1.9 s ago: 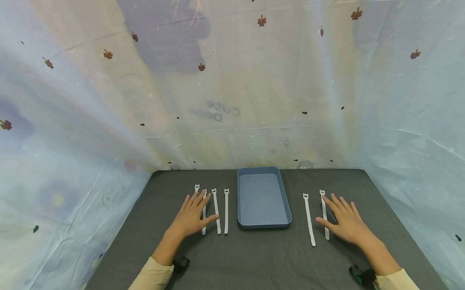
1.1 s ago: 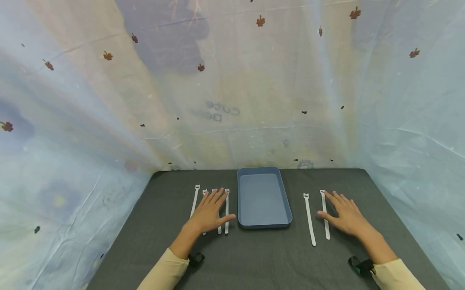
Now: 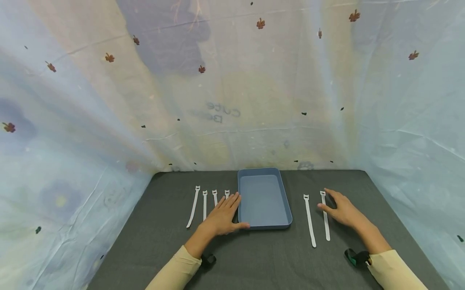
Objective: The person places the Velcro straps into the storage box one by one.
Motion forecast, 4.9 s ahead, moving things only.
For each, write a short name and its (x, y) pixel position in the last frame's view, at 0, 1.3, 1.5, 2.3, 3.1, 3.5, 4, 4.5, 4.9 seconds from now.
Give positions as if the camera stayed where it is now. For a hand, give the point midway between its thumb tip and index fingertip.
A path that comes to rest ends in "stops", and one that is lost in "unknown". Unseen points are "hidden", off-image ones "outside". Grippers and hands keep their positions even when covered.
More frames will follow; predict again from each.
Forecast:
white Velcro strap: (325, 216) (325, 216) (326, 216) (328, 215) (328, 215) (329, 215) (333, 214) (320, 204) (312, 195)
right hand: (320, 199) (323, 198) (323, 198) (322, 199) (322, 200) (322, 198) (317, 194) (309, 186) (305, 181)

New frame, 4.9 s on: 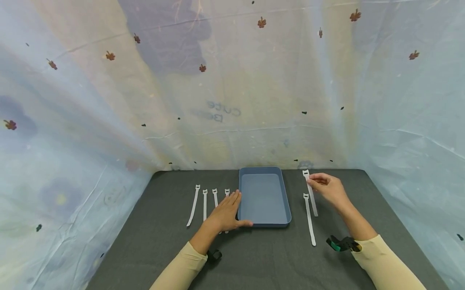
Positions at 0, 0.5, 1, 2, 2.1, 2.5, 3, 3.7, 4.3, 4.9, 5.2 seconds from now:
white Velcro strap: (312, 194) (298, 189) (282, 186) (256, 194) (256, 193) (254, 195) (251, 196) (246, 198) stops
right hand: (306, 180) (297, 177) (282, 175) (255, 181) (255, 179) (253, 178) (249, 180) (244, 184) stops

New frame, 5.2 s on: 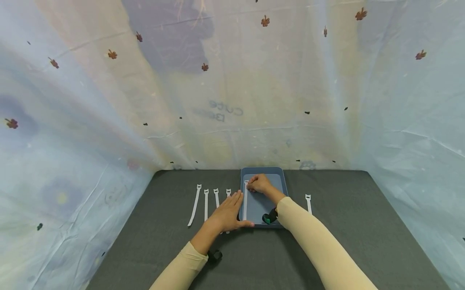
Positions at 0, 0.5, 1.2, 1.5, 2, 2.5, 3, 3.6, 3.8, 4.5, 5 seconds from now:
right hand: (245, 186) (248, 185) (259, 185) (269, 188) (290, 190) (304, 195) (309, 201) stops

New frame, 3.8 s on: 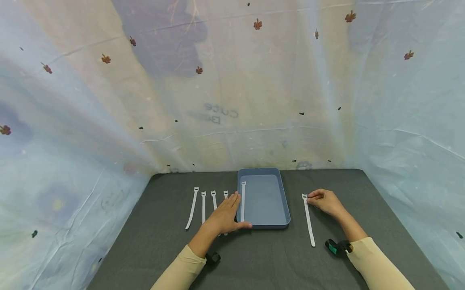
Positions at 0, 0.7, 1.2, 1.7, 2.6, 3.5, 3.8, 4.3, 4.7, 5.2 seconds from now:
white Velcro strap: (309, 221) (309, 221) (309, 220) (310, 220) (311, 222) (306, 218) (298, 216) (286, 211) (276, 203) (266, 192)
right hand: (307, 200) (305, 200) (304, 201) (304, 202) (303, 202) (293, 195) (289, 191) (282, 186) (275, 178) (267, 171)

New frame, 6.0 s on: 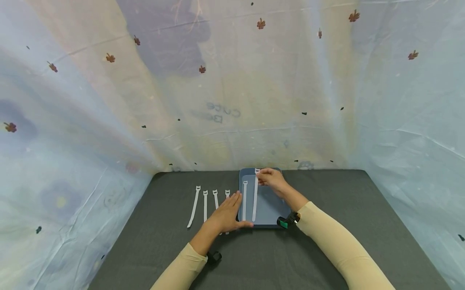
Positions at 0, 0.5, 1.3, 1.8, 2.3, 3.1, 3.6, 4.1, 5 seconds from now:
right hand: (254, 175) (250, 178) (249, 182) (248, 183) (248, 184) (249, 185) (249, 183) (251, 182) (270, 182)

